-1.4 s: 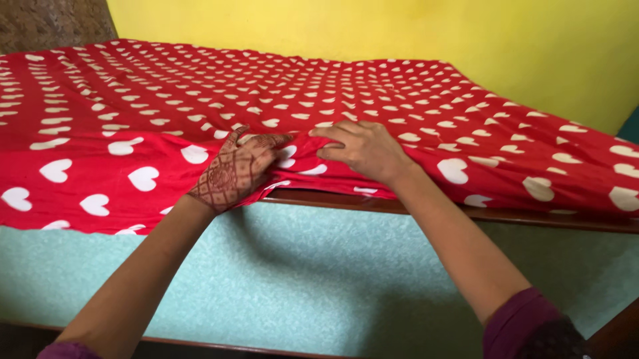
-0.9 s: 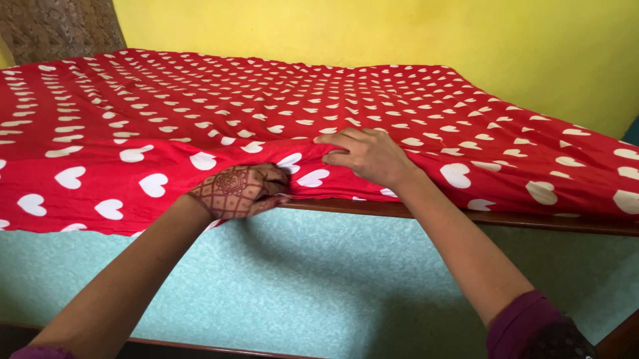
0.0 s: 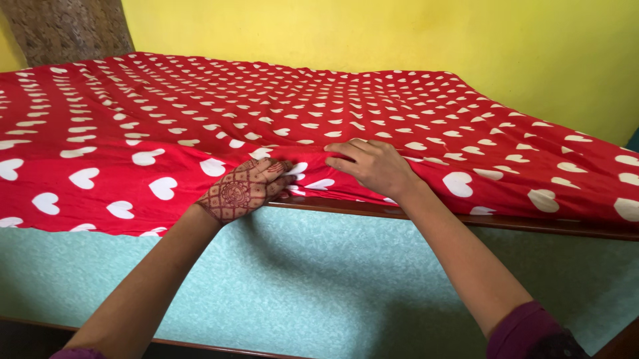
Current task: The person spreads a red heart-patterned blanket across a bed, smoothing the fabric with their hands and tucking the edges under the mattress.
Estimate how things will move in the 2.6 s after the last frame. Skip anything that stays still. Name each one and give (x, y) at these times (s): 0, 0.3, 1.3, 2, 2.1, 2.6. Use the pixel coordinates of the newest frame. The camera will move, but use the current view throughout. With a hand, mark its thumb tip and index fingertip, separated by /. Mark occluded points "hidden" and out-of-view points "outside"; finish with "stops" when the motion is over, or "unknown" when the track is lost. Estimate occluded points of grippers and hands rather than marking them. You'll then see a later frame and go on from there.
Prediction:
left hand: (277, 193)/(300, 173) (275, 193)/(296, 179) (284, 191)/(284, 153) (298, 195)/(296, 152) stops
right hand: (348, 163)/(331, 160) (347, 164)/(332, 160) (339, 199)/(336, 161) stops

